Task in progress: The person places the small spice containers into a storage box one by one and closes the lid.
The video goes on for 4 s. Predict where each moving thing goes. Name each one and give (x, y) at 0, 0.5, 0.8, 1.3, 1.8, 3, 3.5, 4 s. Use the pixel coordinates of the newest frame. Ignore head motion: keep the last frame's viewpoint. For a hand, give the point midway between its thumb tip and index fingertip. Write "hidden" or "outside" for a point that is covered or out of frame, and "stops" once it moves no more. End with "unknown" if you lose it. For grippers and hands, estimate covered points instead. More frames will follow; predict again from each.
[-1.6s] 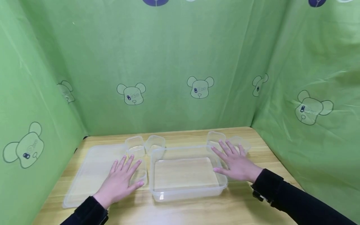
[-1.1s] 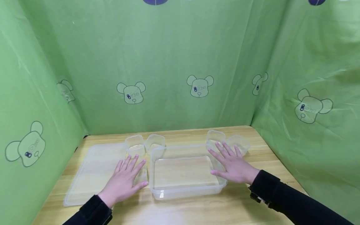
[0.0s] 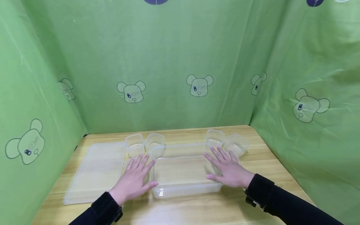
right hand: (214, 163) (212, 166) (210, 167) (207, 169) unknown

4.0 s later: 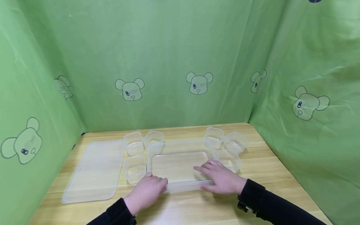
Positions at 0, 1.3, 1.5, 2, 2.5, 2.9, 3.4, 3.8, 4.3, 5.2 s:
right hand: (206, 175) (212, 182) (212, 181) (213, 177) (220, 166) (225, 160) (231, 159) (231, 163) (233, 166) (236, 159)

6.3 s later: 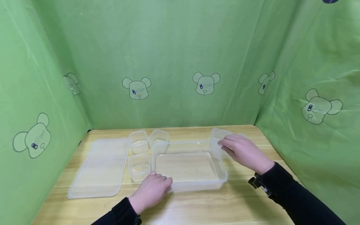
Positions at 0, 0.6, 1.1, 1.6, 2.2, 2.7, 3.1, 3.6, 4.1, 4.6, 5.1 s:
small clear plastic container: (222, 146) (211, 147) (206, 150) (205, 154) stops
right hand: (229, 146) (217, 148) (212, 151) (211, 156) (210, 159) stops

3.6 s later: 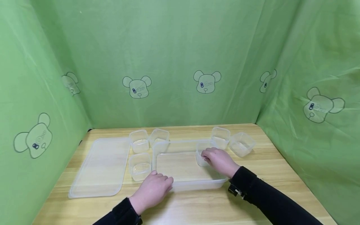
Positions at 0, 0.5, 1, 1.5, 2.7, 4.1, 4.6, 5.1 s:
right hand: (212, 158) (212, 158) (212, 158) (213, 158) (232, 148) (247, 144) stops

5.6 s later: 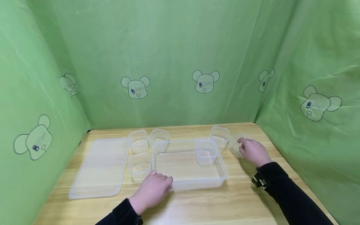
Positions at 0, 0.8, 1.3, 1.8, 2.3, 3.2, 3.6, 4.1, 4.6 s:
small clear plastic container: (241, 146) (243, 149) (243, 148) (239, 148) (232, 147) (220, 150) (217, 153) (214, 160) (212, 165)
right hand: (247, 144) (249, 144) (250, 142) (246, 142) (240, 142) (229, 146) (227, 150) (226, 157) (225, 163)

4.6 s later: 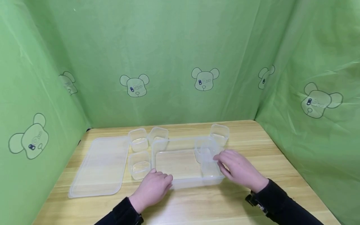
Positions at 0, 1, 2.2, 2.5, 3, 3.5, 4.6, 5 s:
right hand: (225, 161) (225, 170) (226, 173) (226, 173) (226, 173) (228, 170) (230, 144) (229, 136)

